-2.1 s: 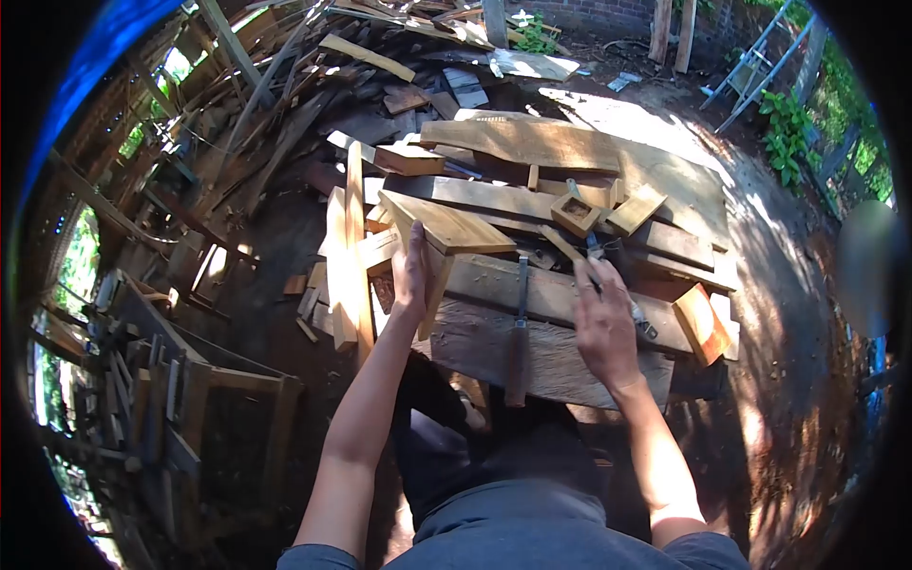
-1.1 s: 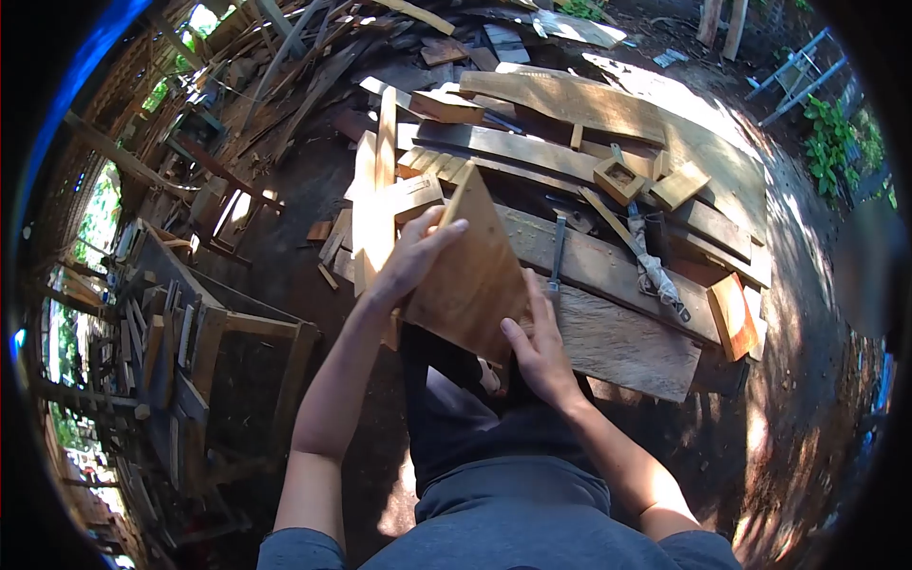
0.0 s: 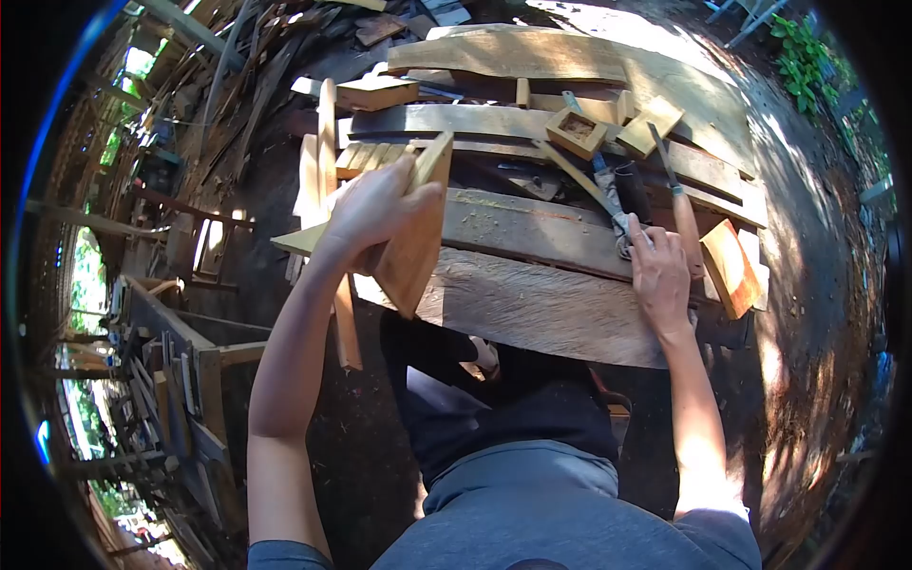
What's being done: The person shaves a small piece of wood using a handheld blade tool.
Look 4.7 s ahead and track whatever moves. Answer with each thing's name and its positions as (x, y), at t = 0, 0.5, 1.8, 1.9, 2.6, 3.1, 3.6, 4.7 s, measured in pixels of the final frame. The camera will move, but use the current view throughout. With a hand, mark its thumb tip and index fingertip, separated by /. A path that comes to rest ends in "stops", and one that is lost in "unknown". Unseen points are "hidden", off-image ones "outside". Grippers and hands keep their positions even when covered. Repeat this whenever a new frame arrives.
angled wooden piece of joined boards: (406, 235) (405, 254) (380, 255) (387, 263) (371, 255) (384, 254) (380, 258) (374, 259)
flat yellowish file with cloth-wrapped handle: (604, 204) (486, 201) (391, 166) (399, 140) (353, 162) (367, 160) (363, 144) (367, 163)
left hand: (438, 186)/(410, 172) (451, 187)/(435, 187) (395, 183)/(388, 187) (402, 193)/(394, 195) (378, 199)/(372, 175) (389, 205)/(379, 166) (377, 205)/(372, 171) (371, 196)/(365, 170)
right hand: (637, 250)/(634, 218) (510, 253)/(507, 208) (437, 218)/(420, 180) (437, 184)/(421, 143) (440, 205)/(416, 163) (429, 197)/(411, 159) (410, 171)/(394, 142) (413, 207)/(399, 174)

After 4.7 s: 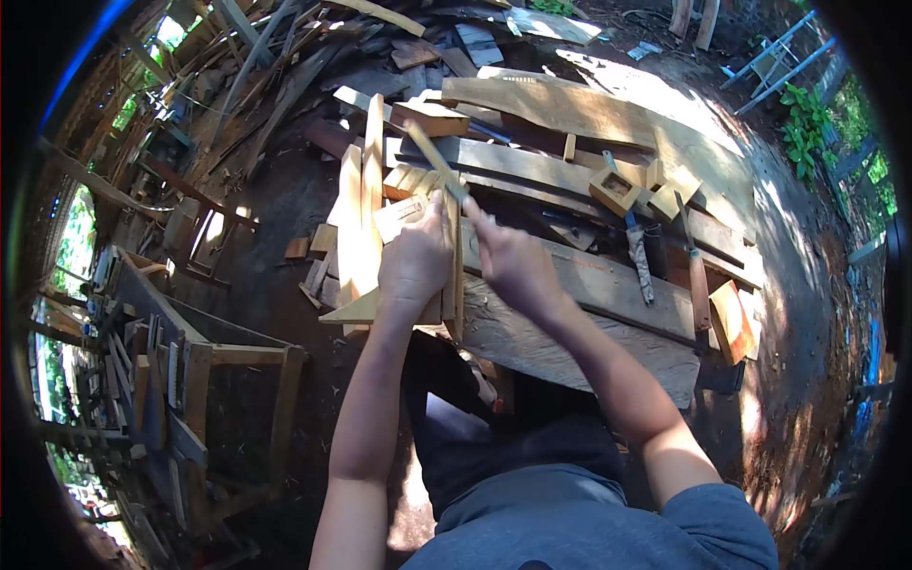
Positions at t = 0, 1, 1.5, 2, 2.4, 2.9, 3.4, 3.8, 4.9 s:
angled wooden piece of joined boards: (430, 282) (435, 279) (445, 284) (437, 279) (439, 283) (444, 285) (459, 294) (456, 267) (456, 283)
flat yellowish file with cloth-wrapped handle: (456, 188) (456, 184) (471, 162) (511, 188) (521, 177) (512, 166) (512, 166) (585, 217) (533, 232)
left hand: (441, 221)/(433, 193) (452, 224)/(443, 196) (467, 227)/(458, 198) (456, 231)/(452, 200) (458, 234)/(452, 203) (467, 234)/(463, 201) (497, 243)/(490, 207) (516, 259)/(520, 225) (515, 264)/(507, 229)
right hand: (482, 239)/(470, 205) (486, 237)/(472, 203) (492, 202)/(482, 170) (521, 213)/(516, 197) (495, 193)/(500, 177) (482, 171)/(476, 189) (553, 210)/(550, 214) (593, 254)/(598, 238) (545, 271)/(539, 244)

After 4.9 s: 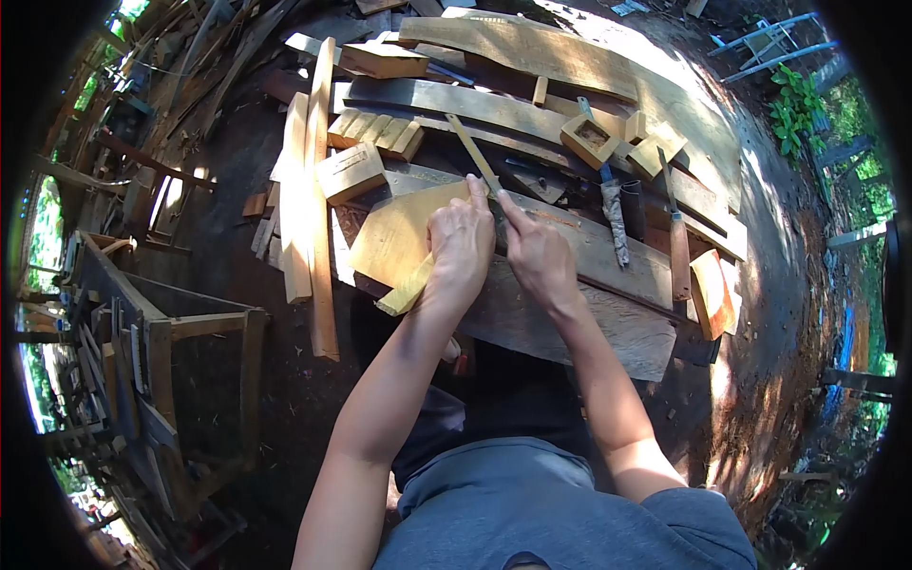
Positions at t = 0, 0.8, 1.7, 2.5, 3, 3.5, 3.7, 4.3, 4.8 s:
angled wooden piece of joined boards: (406, 239) (412, 236) (431, 213) (454, 228) (480, 238) (465, 219) (453, 216) (463, 210) (456, 207)
flat yellowish file with cloth-wrapped handle: (492, 182) (507, 175) (560, 202) (548, 198) (445, 243) (436, 213) (436, 189) (456, 210) (439, 201)
left hand: (473, 218)/(464, 178) (474, 209)/(467, 171) (361, 133)/(400, 137) (392, 217)/(401, 212) (434, 225)/(448, 215) (419, 203)/(435, 200) (418, 198)/(437, 201) (419, 235)/(422, 193) (418, 232)/(416, 195)
right hand: (507, 226)/(500, 195) (518, 225)/(513, 191) (561, 237)/(564, 205) (561, 232)/(560, 202) (500, 298)/(475, 261) (493, 257)/(471, 230) (473, 217)/(458, 195) (489, 267)/(472, 225) (482, 252)/(467, 231)

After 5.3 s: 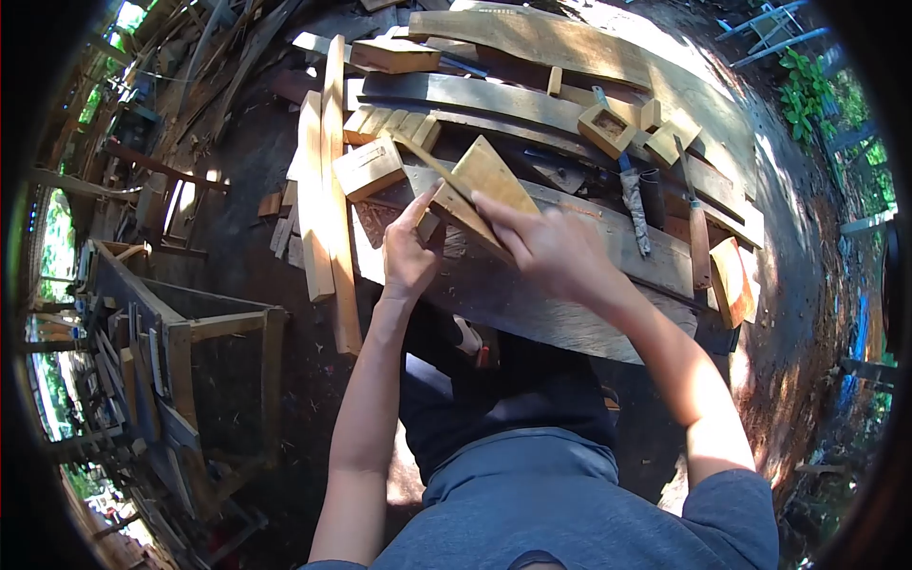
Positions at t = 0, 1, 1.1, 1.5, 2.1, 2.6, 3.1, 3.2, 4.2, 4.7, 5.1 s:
angled wooden piece of joined boards: (477, 199) (484, 213) (482, 212) (482, 206) (480, 193) (485, 196) (483, 191) (475, 189) (478, 203) (490, 220) (490, 250)
flat yellowish file with cloth-wrapped handle: (459, 187) (476, 153) (474, 152) (482, 154) (476, 197) (460, 204) (455, 196) (459, 172) (470, 152) (507, 177) (499, 216)
left hand: (440, 228)/(438, 187) (441, 232)/(443, 186) (441, 232)/(443, 186) (439, 235)/(440, 180) (435, 233)/(435, 180) (435, 238)/(437, 189) (441, 236)/(438, 188) (442, 235)/(440, 186) (432, 238)/(436, 182) (457, 252)/(451, 192) (468, 221)/(476, 214)
right hand: (501, 231)/(484, 207) (497, 181)/(484, 153) (497, 185)/(485, 160) (500, 180)/(490, 156) (509, 241)/(493, 209) (502, 260)/(483, 226) (492, 244)/(475, 211) (487, 217)/(472, 186) (492, 185)/(481, 165) (524, 195)/(517, 170) (515, 242)/(508, 220)

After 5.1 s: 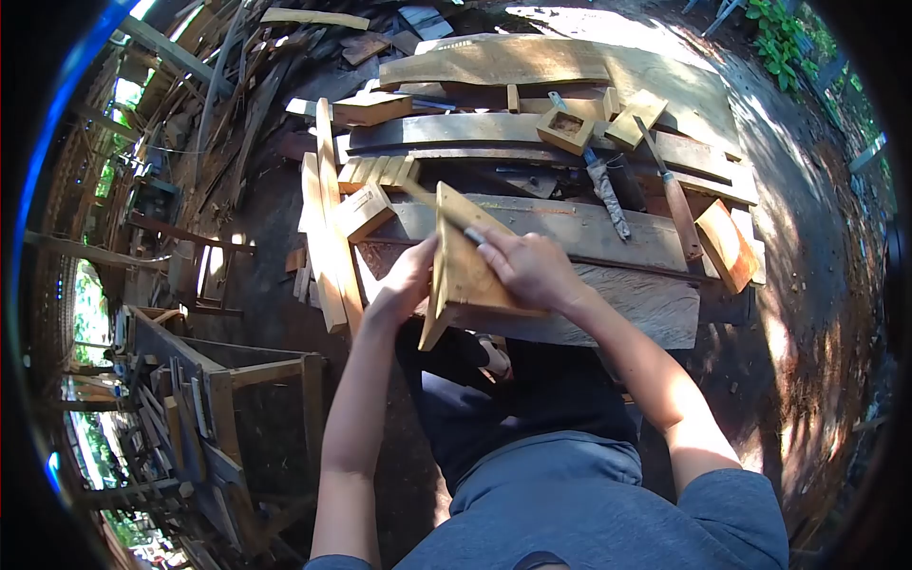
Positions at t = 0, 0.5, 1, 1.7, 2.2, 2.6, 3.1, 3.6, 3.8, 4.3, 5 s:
angled wooden piece of joined boards: (470, 264) (393, 176) (422, 173) (415, 187) (440, 191) (455, 194) (416, 199) (428, 232) (431, 240) (443, 237) (447, 230)
flat yellowish file with cloth-wrapped handle: (467, 231) (539, 138) (501, 153) (464, 126) (468, 198) (494, 202) (547, 215) (544, 222) stops
chisel with brown wooden handle: (673, 187) (673, 187) (673, 187) (673, 187) (673, 187) (673, 187) (673, 187) (667, 169) (650, 173) (627, 219) (632, 220)
left hand: (439, 240)/(456, 235) (356, 161)/(352, 146) (411, 214)/(378, 199) (428, 212)/(437, 210) (445, 219)/(459, 203) (466, 225)/(478, 213) (410, 220)/(423, 203) (474, 252)/(486, 245) (433, 259)/(435, 247) (440, 177)/(451, 165) (410, 269)/(416, 263)
right hand: (485, 251)/(481, 234) (557, 179)/(534, 161) (491, 181)/(497, 198) (448, 139)/(457, 144) (510, 241)/(491, 202) (517, 244)/(508, 203) (574, 238)/(569, 211) (663, 188)/(662, 150) (644, 206)/(647, 158) (622, 239)/(627, 199) (625, 236)/(627, 202)

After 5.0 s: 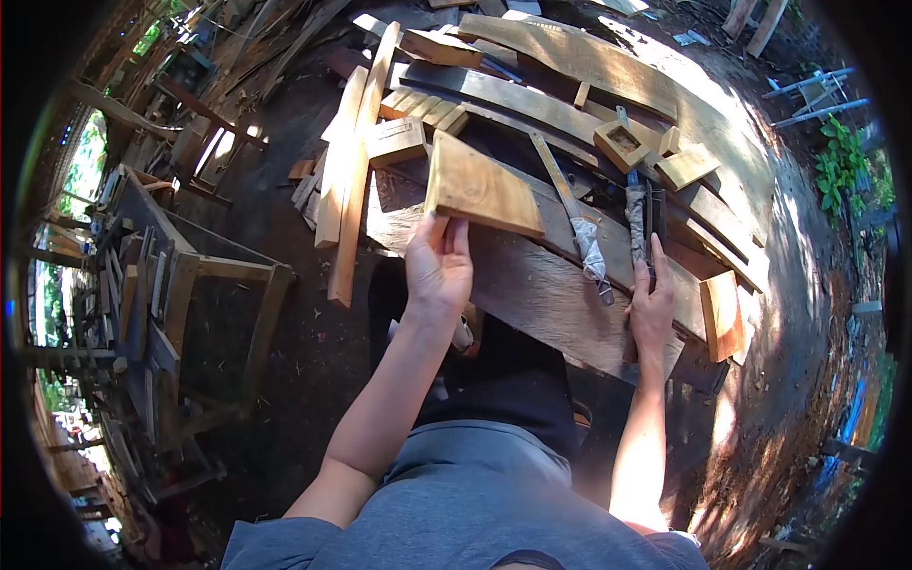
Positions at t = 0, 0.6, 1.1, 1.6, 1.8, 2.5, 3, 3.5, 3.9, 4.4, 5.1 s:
angled wooden piece of joined boards: (477, 188) (476, 189) (483, 212) (463, 253) (451, 252) (440, 246) (447, 235) (442, 241) stops
chisel with brown wooden handle: (651, 254) (539, 231) (521, 276) (491, 306) (485, 299) (472, 291) (417, 287) (423, 298) (423, 301) (417, 297) (395, 243)
left hand: (425, 211)/(433, 209) (460, 224)/(429, 162) (468, 269)/(454, 203) (431, 228)/(439, 235) (414, 231)/(422, 227) (397, 271)/(400, 255) (383, 254)/(395, 243) (403, 265)/(405, 256) (394, 265)/(427, 269) (388, 262)/(425, 267) (404, 266)/(439, 268)
right hand: (640, 264)/(654, 235) (539, 246)/(538, 196) (520, 299)/(522, 248) (494, 326)/(489, 279) (488, 321)/(482, 275) (480, 310)/(468, 267) (435, 317)/(416, 278) (445, 326)/(421, 288) (447, 334)/(425, 296) (442, 318)/(416, 282) (409, 254)/(391, 229)

